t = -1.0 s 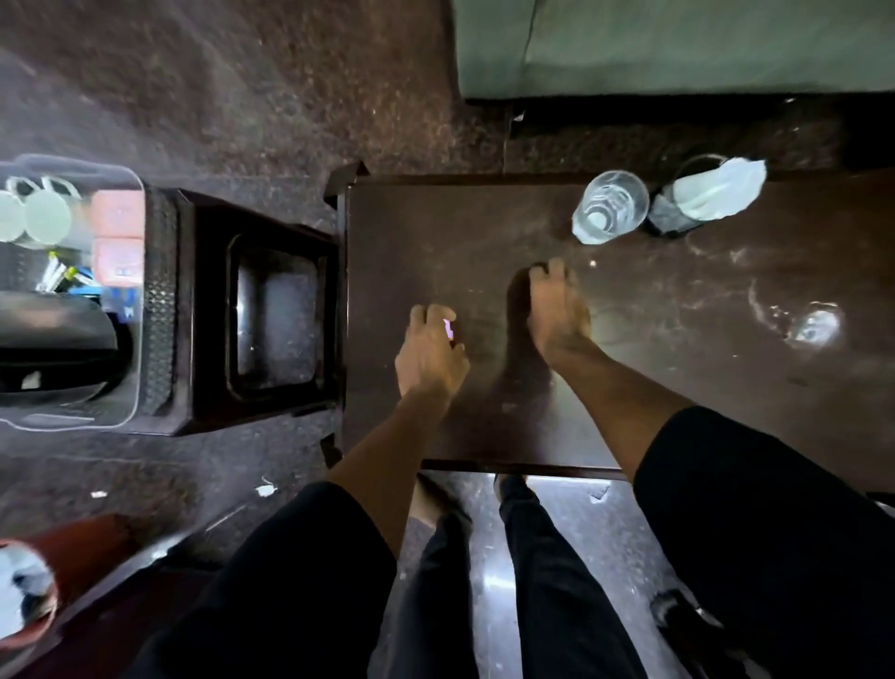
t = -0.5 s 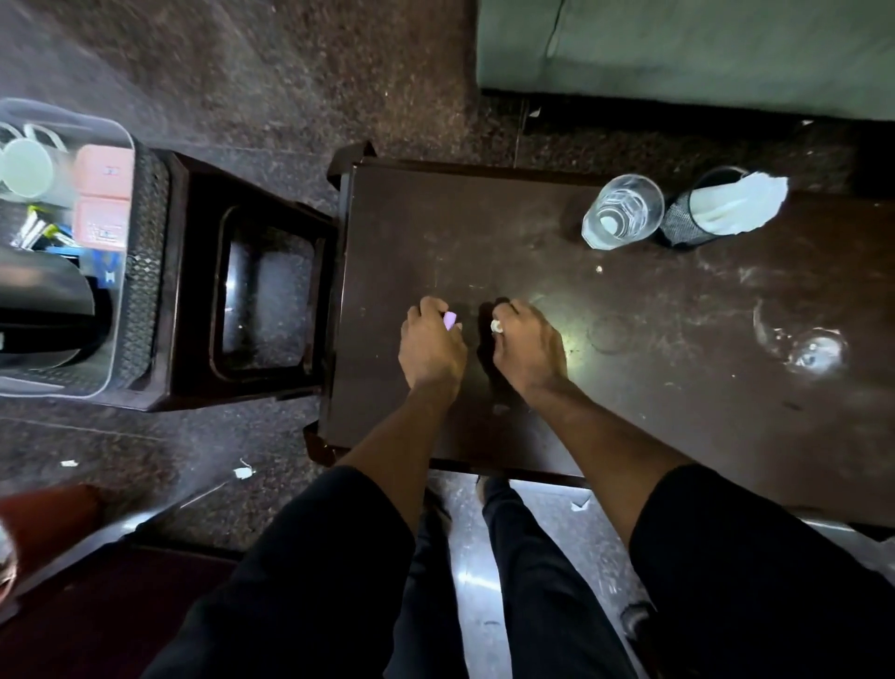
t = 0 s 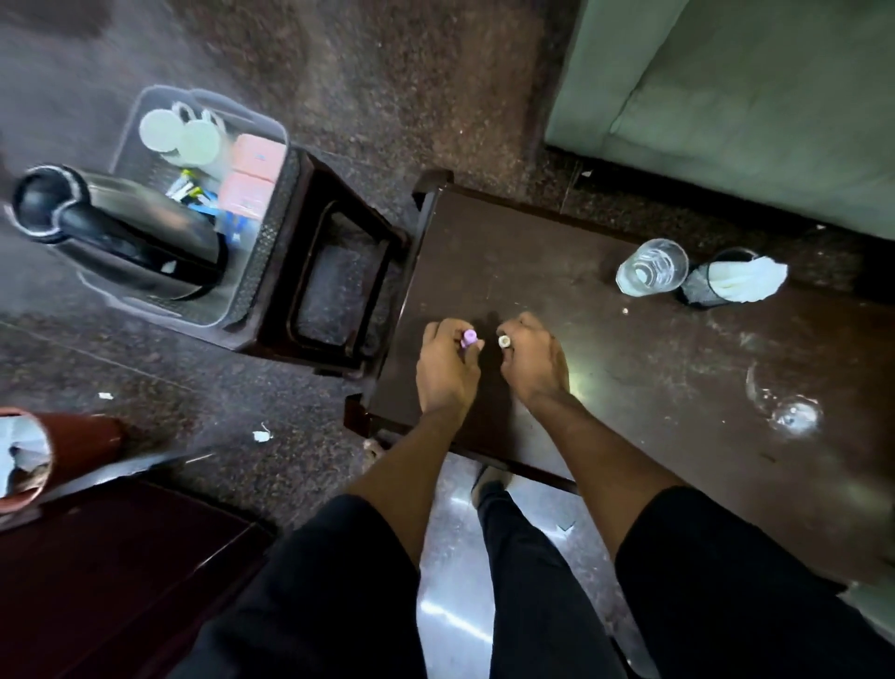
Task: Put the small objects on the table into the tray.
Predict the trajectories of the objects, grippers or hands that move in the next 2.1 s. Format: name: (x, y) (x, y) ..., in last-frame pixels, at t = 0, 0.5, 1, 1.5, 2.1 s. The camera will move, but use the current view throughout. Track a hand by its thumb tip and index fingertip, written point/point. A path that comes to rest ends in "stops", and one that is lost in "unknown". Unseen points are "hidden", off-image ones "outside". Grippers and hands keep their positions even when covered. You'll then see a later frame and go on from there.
small purple-capped bottle: (470, 337) (254, 296) (179, 297) (209, 302) hidden
small white-capped bottle: (503, 340) (289, 292) (207, 255) (201, 262) (194, 270)
left hand: (477, 343)/(473, 336) (258, 301)/(252, 287) (181, 305)/(179, 291) (205, 308)/(209, 310) (196, 312)/(197, 307)
right hand: (517, 355)/(503, 344) (301, 298)/(302, 297) (217, 260)/(225, 257) (236, 270)/(244, 264) (234, 281)/(226, 268)

